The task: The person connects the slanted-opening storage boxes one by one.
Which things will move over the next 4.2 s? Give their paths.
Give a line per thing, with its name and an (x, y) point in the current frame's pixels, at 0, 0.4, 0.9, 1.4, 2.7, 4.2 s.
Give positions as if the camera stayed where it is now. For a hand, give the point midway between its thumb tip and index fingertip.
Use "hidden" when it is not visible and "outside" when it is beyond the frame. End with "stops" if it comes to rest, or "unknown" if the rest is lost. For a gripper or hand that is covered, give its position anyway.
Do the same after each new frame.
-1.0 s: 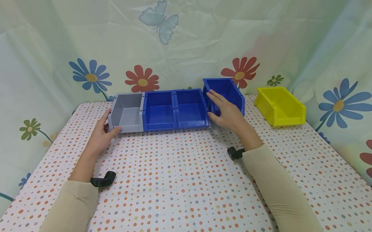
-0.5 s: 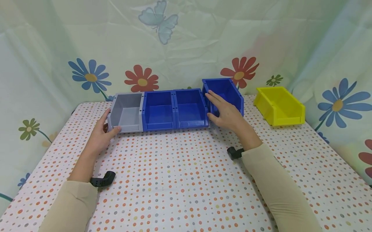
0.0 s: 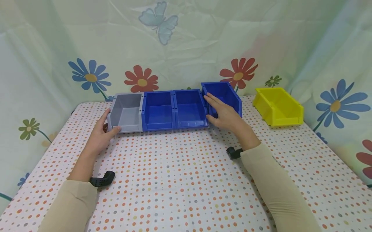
blue storage box: (223, 99) (222, 100) (222, 102) (221, 105) stops
right hand: (214, 106) (214, 107) (213, 111) (212, 112) (229, 100) (270, 95)

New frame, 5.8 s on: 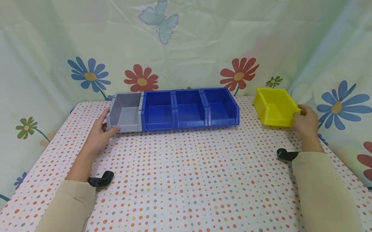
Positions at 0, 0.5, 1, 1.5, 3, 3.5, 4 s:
yellow storage box: (277, 108) (274, 109) (273, 110) (270, 103) (255, 97) (253, 100) (255, 94)
right hand: (308, 108) (304, 109) (298, 110) (294, 104) (280, 96) (278, 97) (281, 93)

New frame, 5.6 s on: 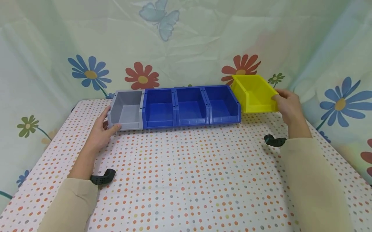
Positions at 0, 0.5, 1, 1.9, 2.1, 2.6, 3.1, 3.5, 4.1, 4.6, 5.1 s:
right hand: (281, 92) (281, 87) (258, 90) (250, 98) (250, 98) stops

